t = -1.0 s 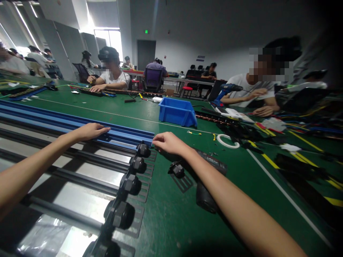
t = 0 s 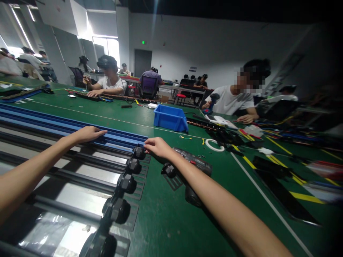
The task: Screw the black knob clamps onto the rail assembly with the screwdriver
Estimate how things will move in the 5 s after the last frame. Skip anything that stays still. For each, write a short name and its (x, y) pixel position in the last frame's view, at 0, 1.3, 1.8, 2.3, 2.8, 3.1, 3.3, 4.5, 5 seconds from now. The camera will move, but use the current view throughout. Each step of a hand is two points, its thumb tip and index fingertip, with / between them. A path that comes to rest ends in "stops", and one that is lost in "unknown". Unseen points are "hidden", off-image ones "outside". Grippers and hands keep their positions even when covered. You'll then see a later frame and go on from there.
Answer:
black knob clamp: (171, 173) (171, 173) (171, 173) (171, 173) (171, 173) (171, 173) (171, 173) (160, 168) (165, 169)
blue and black rail assembly: (64, 169) (38, 171) (28, 177) (12, 188) outside outside (3, 196) outside outside
left hand: (107, 132)/(101, 137) (106, 132)/(101, 133) (103, 135)/(99, 136) (98, 139)/(93, 142) (95, 141)/(89, 144) (95, 141)/(89, 146) (95, 142)/(89, 146) (121, 149)/(116, 154) (114, 184)/(108, 188)
right hand: (144, 146)/(143, 148) outside outside outside outside outside unknown

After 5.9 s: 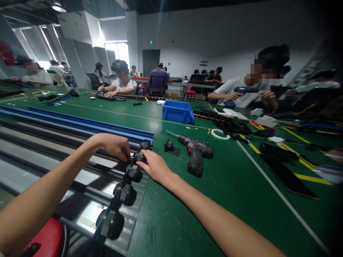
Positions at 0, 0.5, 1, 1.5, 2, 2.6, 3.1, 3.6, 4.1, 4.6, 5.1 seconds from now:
black knob clamp: (170, 146) (170, 146) (168, 144) (158, 141) (154, 139) (154, 140) (153, 140) (155, 140) stops
left hand: (125, 160)/(126, 163) (133, 141)/(131, 146) (132, 134)/(131, 135) stops
right hand: (138, 164)/(139, 153) (138, 164)/(139, 152) (167, 144)/(171, 145) (158, 143)/(158, 141) (157, 144)/(155, 135) (157, 145)/(155, 136) (157, 146)/(155, 137) (160, 140)/(159, 130) (213, 139)/(212, 137) (212, 144)/(213, 145) (186, 127)/(184, 125)

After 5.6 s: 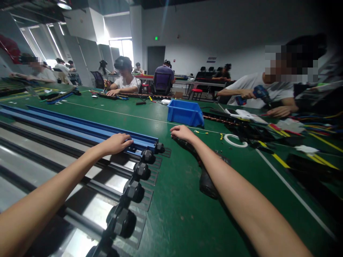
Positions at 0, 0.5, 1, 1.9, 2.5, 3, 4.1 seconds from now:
black and red cordless screwdriver: (206, 166) (206, 166) (206, 166) (206, 166) (207, 161) (210, 161) (227, 167)
small screw: hidden hidden hidden hidden (175, 136) (176, 136) (168, 130)
right hand: (173, 133)/(170, 133) (173, 135)/(171, 136) (173, 136)/(170, 136) (174, 136)/(174, 137) (205, 147)/(207, 153) (204, 165)/(213, 183) (227, 157)/(209, 156)

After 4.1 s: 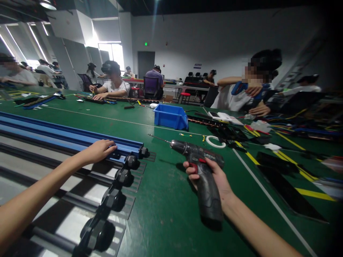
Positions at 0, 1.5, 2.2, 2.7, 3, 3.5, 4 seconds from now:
black and red cordless screwdriver: (203, 168) (189, 165) stops
small screw: (150, 135) (147, 144) stops
left hand: (117, 147)/(116, 149) (144, 150)/(142, 147) stops
right hand: (201, 159)/(187, 158) (187, 152)/(181, 156) (187, 152)/(180, 157) (182, 155)/(178, 159) (182, 155)/(177, 160) (185, 152)/(172, 162) (185, 152)/(171, 162)

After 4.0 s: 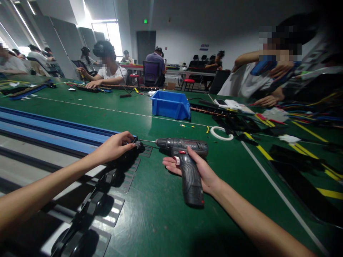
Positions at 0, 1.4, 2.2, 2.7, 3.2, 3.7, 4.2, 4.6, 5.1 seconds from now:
right hand: (184, 147)/(168, 159) (179, 156)/(177, 158) stops

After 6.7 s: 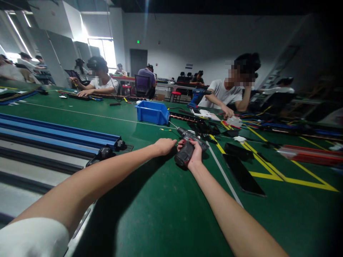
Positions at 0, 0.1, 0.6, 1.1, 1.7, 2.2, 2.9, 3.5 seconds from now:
black and red cordless screwdriver: (188, 147) (187, 147) (164, 152) (156, 154) (156, 156) (158, 158) (157, 161) (156, 161)
small screw: hidden hidden hidden (116, 133) (116, 135) (117, 138) (116, 146) (115, 145)
left hand: (174, 147)/(174, 145) (170, 145)/(170, 145) (119, 130)/(115, 136) (114, 133)/(115, 134) (114, 135)/(114, 135) (112, 133)/(116, 131) (114, 144)/(118, 139) (115, 144)/(118, 140)
right hand: (190, 141)/(186, 139) (189, 141)/(185, 139) (164, 148)/(159, 147) (156, 153)/(148, 158) (155, 154)/(150, 157) (157, 156)/(151, 159) (152, 158)/(149, 161) (151, 158)/(148, 161)

